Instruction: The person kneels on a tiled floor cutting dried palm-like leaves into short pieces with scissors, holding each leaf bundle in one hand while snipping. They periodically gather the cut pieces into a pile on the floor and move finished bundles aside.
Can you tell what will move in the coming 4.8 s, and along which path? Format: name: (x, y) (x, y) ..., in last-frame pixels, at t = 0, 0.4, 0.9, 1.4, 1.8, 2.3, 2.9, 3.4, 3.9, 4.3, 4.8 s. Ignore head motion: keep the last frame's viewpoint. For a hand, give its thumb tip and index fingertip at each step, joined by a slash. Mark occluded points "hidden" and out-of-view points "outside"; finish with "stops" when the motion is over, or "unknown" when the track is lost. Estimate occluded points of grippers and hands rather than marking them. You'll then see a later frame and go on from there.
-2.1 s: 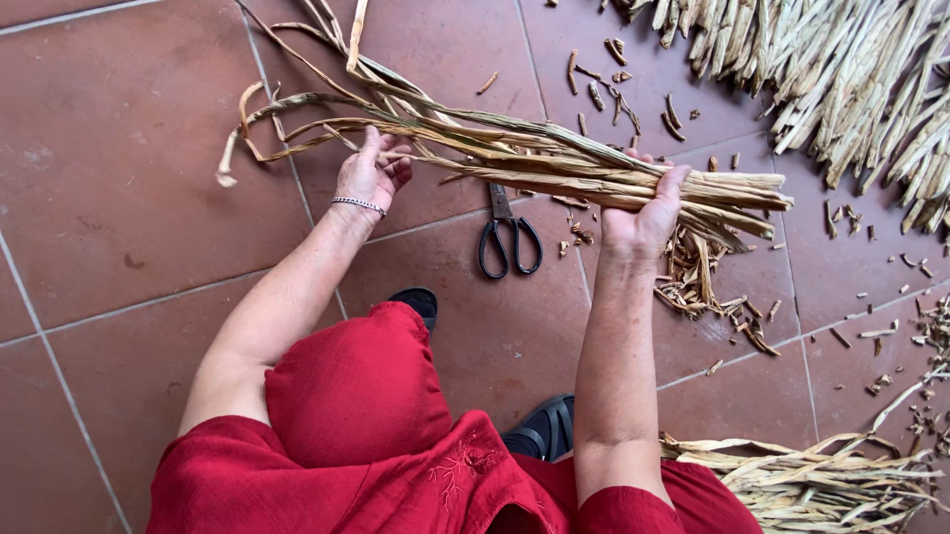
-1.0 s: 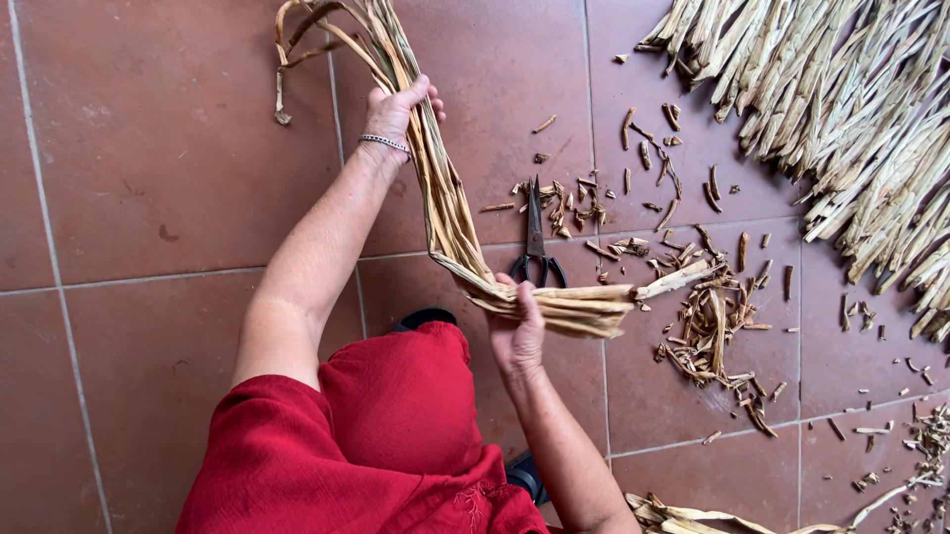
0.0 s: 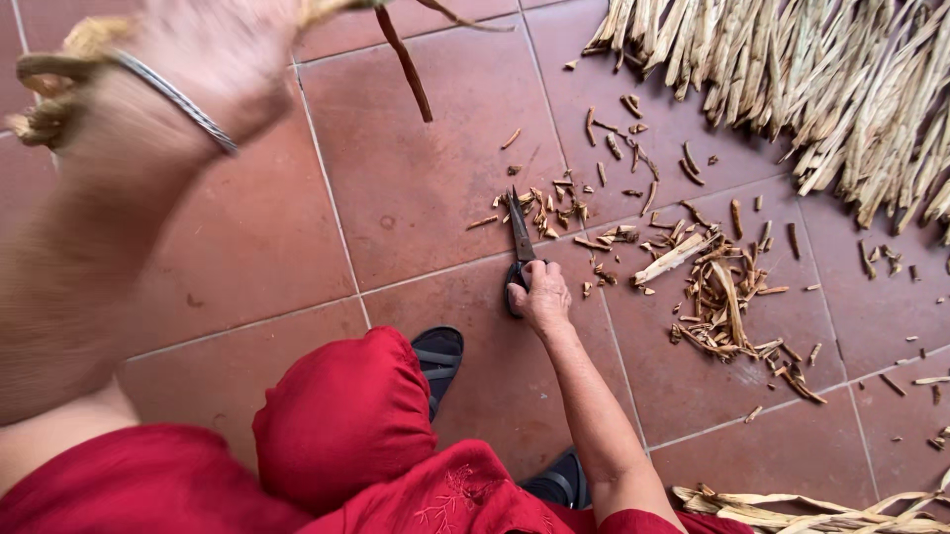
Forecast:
black-handled scissors: (522, 252) (526, 257) (526, 254) (525, 257) (467, 297) (444, 295) (466, 279) (453, 262) (436, 258) (456, 269) (465, 264)
small bundle of long dried leaves: (134, 52) (304, 260) stops
left hand: (284, 65)/outside (393, 258)/(371, 201) (394, 186)/(393, 184) (387, 274)/(389, 271) (390, 265)/(388, 260) (400, 268)/(399, 265) (424, 200)/(417, 195) (421, 205)/(419, 203) (421, 242)/(415, 199) (430, 243)/(428, 234) (441, 165)/(435, 165)
right hand: (508, 284)/(525, 265) (525, 302)/(544, 277) (536, 304)/(553, 275) (538, 301)/(555, 264) (488, 326)/(491, 308) (460, 323)/(460, 311) (481, 320)/(483, 302) (475, 306)/(480, 286) (463, 299)/(465, 284) (474, 305)/(470, 302) (483, 304)/(483, 291)

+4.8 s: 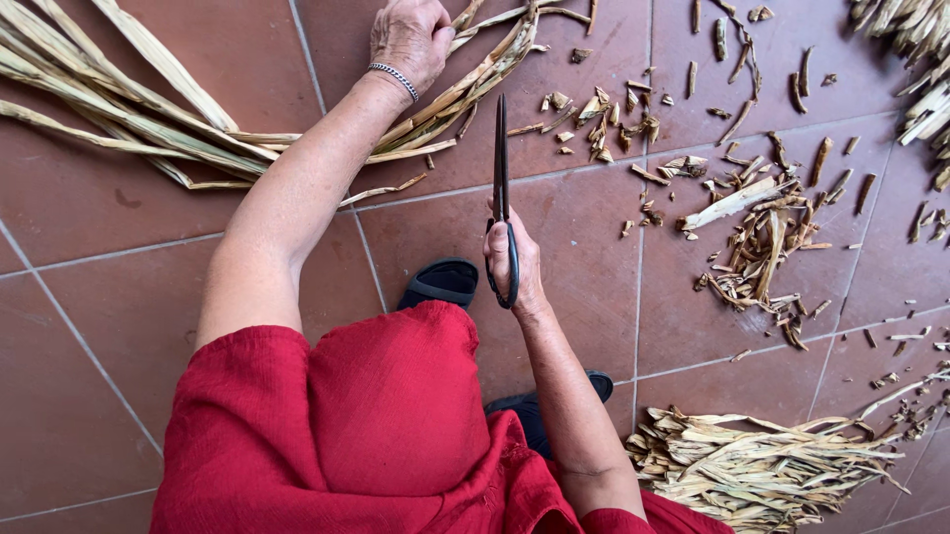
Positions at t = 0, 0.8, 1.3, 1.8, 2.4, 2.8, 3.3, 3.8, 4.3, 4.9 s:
black-handled scissors: (502, 205) (523, 176) (532, 195) (530, 187) (553, 183) (519, 190) (500, 182) (557, 199) (526, 183) (539, 171)
small bundle of long dried leaves: (267, 157) (267, 157) (267, 157) (289, 162) (293, 162) (291, 162) (285, 161) (272, 159) stops
left hand: (462, 18)/(453, 17) (457, 58)/(459, 49) (528, 76)/(512, 36) (501, 73)/(511, 66) (499, 84)/(506, 82) (475, 69)/(469, 54) (467, 85)/(469, 48) (489, 70)/(493, 63) (502, 53)/(495, 48) (505, 98)/(500, 94)
right hand: (498, 223)/(494, 200) (514, 187)/(506, 178) (527, 207)/(515, 196) (540, 211)/(528, 174) (551, 201)/(535, 183) (523, 206)/(506, 195) (500, 194)/(493, 189) (548, 210)/(538, 188) (533, 198)/(521, 175) (538, 179)/(522, 172)

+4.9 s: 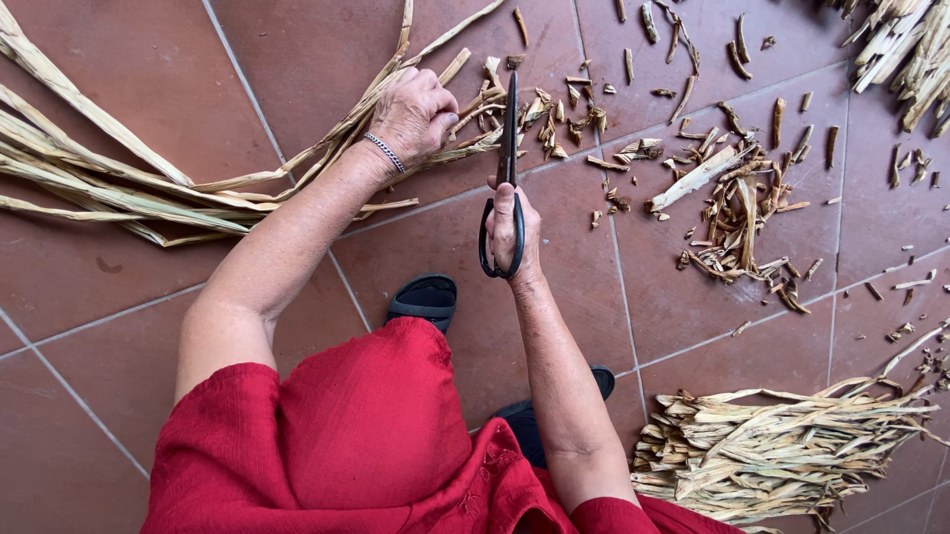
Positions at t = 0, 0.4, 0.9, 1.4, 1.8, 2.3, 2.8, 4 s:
black-handled scissors: (506, 178) (509, 185) (511, 169) (521, 179) (495, 183) (459, 180) (562, 197) (571, 182)
small bundle of long dried leaves: (245, 208) (245, 208) (245, 208) (245, 208) (245, 208) (245, 208) (225, 205) (343, 165)
left hand: (460, 114)/(454, 111) (437, 56)/(428, 44) (447, 116)/(445, 113) (430, 80)/(414, 70) (397, 90)/(390, 87) (408, 118)/(409, 112) (355, 209)/(323, 131) (400, 145)/(402, 110)
right hand: (504, 186)/(491, 181) (506, 199)/(493, 187) (511, 179)/(502, 162) (515, 185)/(502, 176) (491, 198)/(487, 179) (453, 194)/(463, 176) (545, 201)/(576, 187) (408, 163)/(412, 107)

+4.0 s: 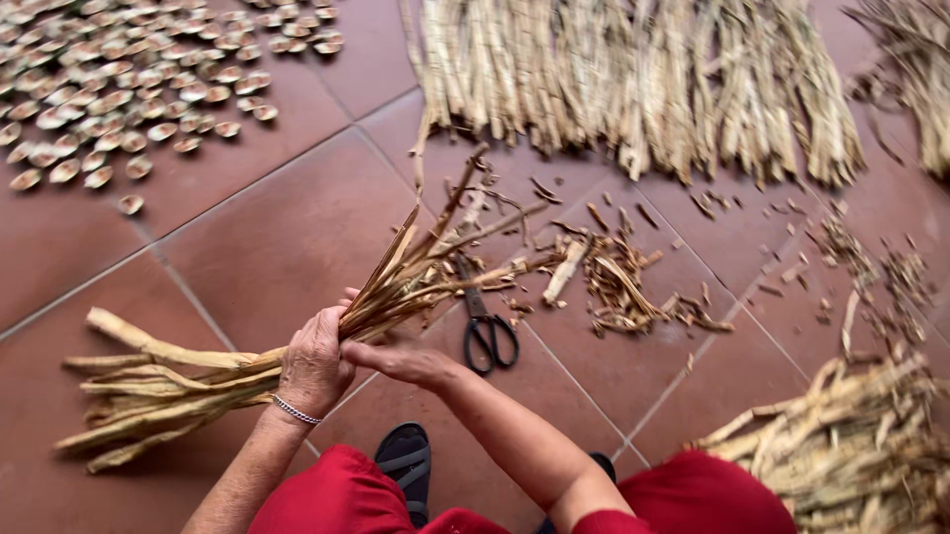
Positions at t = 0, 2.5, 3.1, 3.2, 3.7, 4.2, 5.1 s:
small bundle of long dried leaves: (297, 356) (715, 349) (723, 396) (712, 395) (704, 388) hidden hidden
large pile of trimmed dried leaves: (839, 445) (839, 445) (839, 445) (839, 445) (839, 445) (775, 480) (752, 460)
left hand: (346, 335)/(339, 310) (622, 385)/(631, 364) (643, 425)/(656, 373) (629, 423)/(646, 371) (627, 381)/(634, 359) (646, 481)/(684, 457) (602, 408)/(635, 402)

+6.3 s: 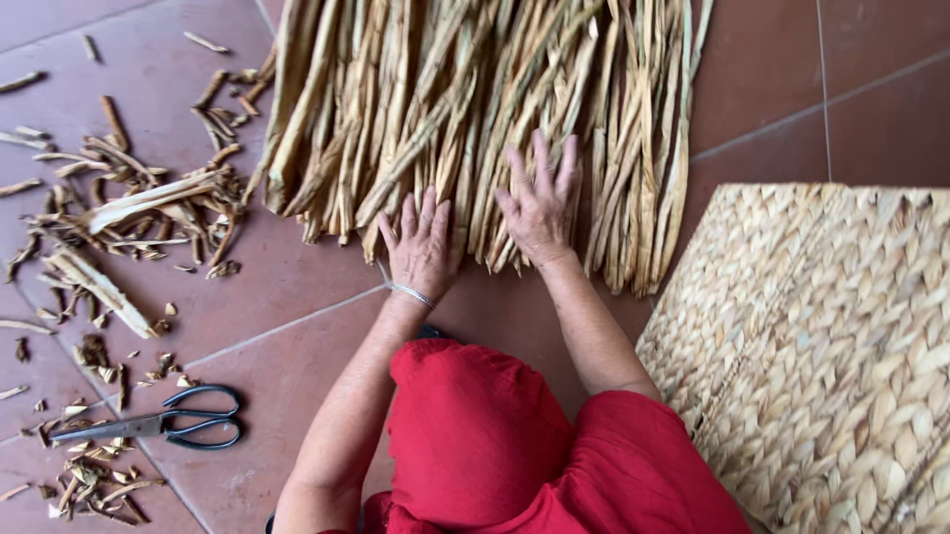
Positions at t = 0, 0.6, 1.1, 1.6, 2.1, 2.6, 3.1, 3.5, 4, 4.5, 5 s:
black-handled scissors: (154, 424) (154, 424) (157, 421) (178, 408) (176, 408) (221, 339) (337, 115) (257, 155) (309, 205) (221, 279) outside
large pile of trimmed dried leaves: (490, 119) (519, 76) (476, 67) (578, 34) stops
heap of short brown leaf offcuts: (134, 215) (134, 215) (134, 215) (134, 215) (134, 215) (134, 215) (134, 215) (158, 219) (140, 286) (150, 279) (98, 281)
left hand: (454, 236)/(441, 199) (401, 275)/(401, 253) (274, 367)/(265, 356) (266, 375)/(254, 391) (252, 384)/(234, 399) (314, 329)/(294, 334) (356, 260)/(330, 222) (238, 384)/(232, 360) (251, 376)/(250, 352) (308, 314)/(310, 303) (114, 214)/(153, 205)
right hand: (495, 180)/(515, 139) (429, 175)/(425, 133) (288, 112)/(266, 69) (470, 101)/(479, 97) (414, 96)/(414, 91) (312, 309)/(290, 290) (362, 144)/(355, 101) (298, 173)/(277, 124) (353, 212)/(343, 169) (328, 254)/(292, 215) (165, 253)/(118, 207)

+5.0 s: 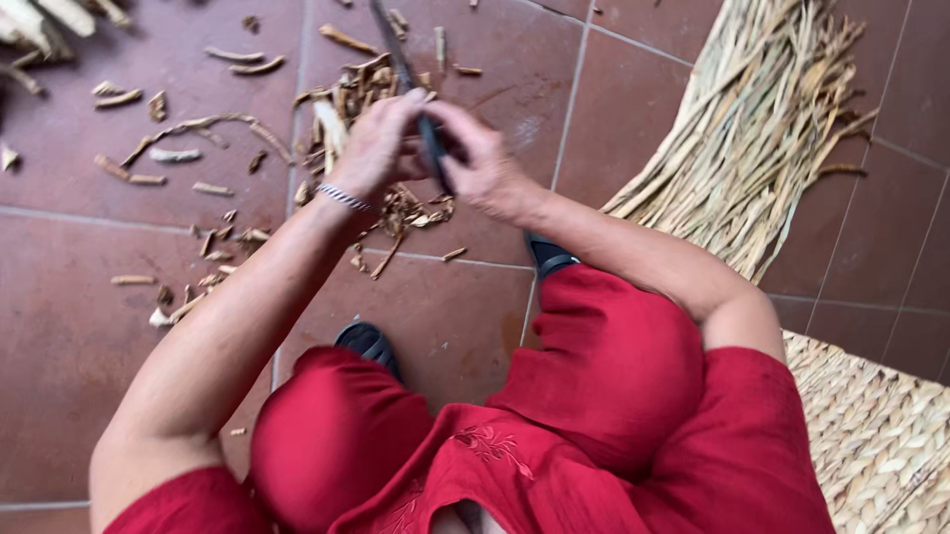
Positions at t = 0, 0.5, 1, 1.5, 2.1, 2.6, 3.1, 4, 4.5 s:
black-handled scissors: (414, 101) (394, 87) (446, 109) (433, 133) (514, 119) (564, 92) (692, 92) (786, 11) outside
large pile of trimmed dried leaves: (750, 141) (750, 141) (755, 162) (737, 182) (739, 218) stops
left hand: (416, 108)/(421, 115) (396, 156)/(409, 106) (441, 147)/(452, 126) (434, 170)/(441, 152) (502, 125)/(502, 140) (553, 97)/(553, 92) (532, 116)/(538, 72) (506, 113)/(475, 33) (506, 123)/(475, 48)
right hand: (431, 156)/(423, 105) (585, 34)/(592, 20) (669, 81)/(707, 63) (751, 87)/(780, 97) (646, 110)/(639, 105) (580, 133)/(559, 110) (677, 108)/(674, 100) outside/(801, 7) outside

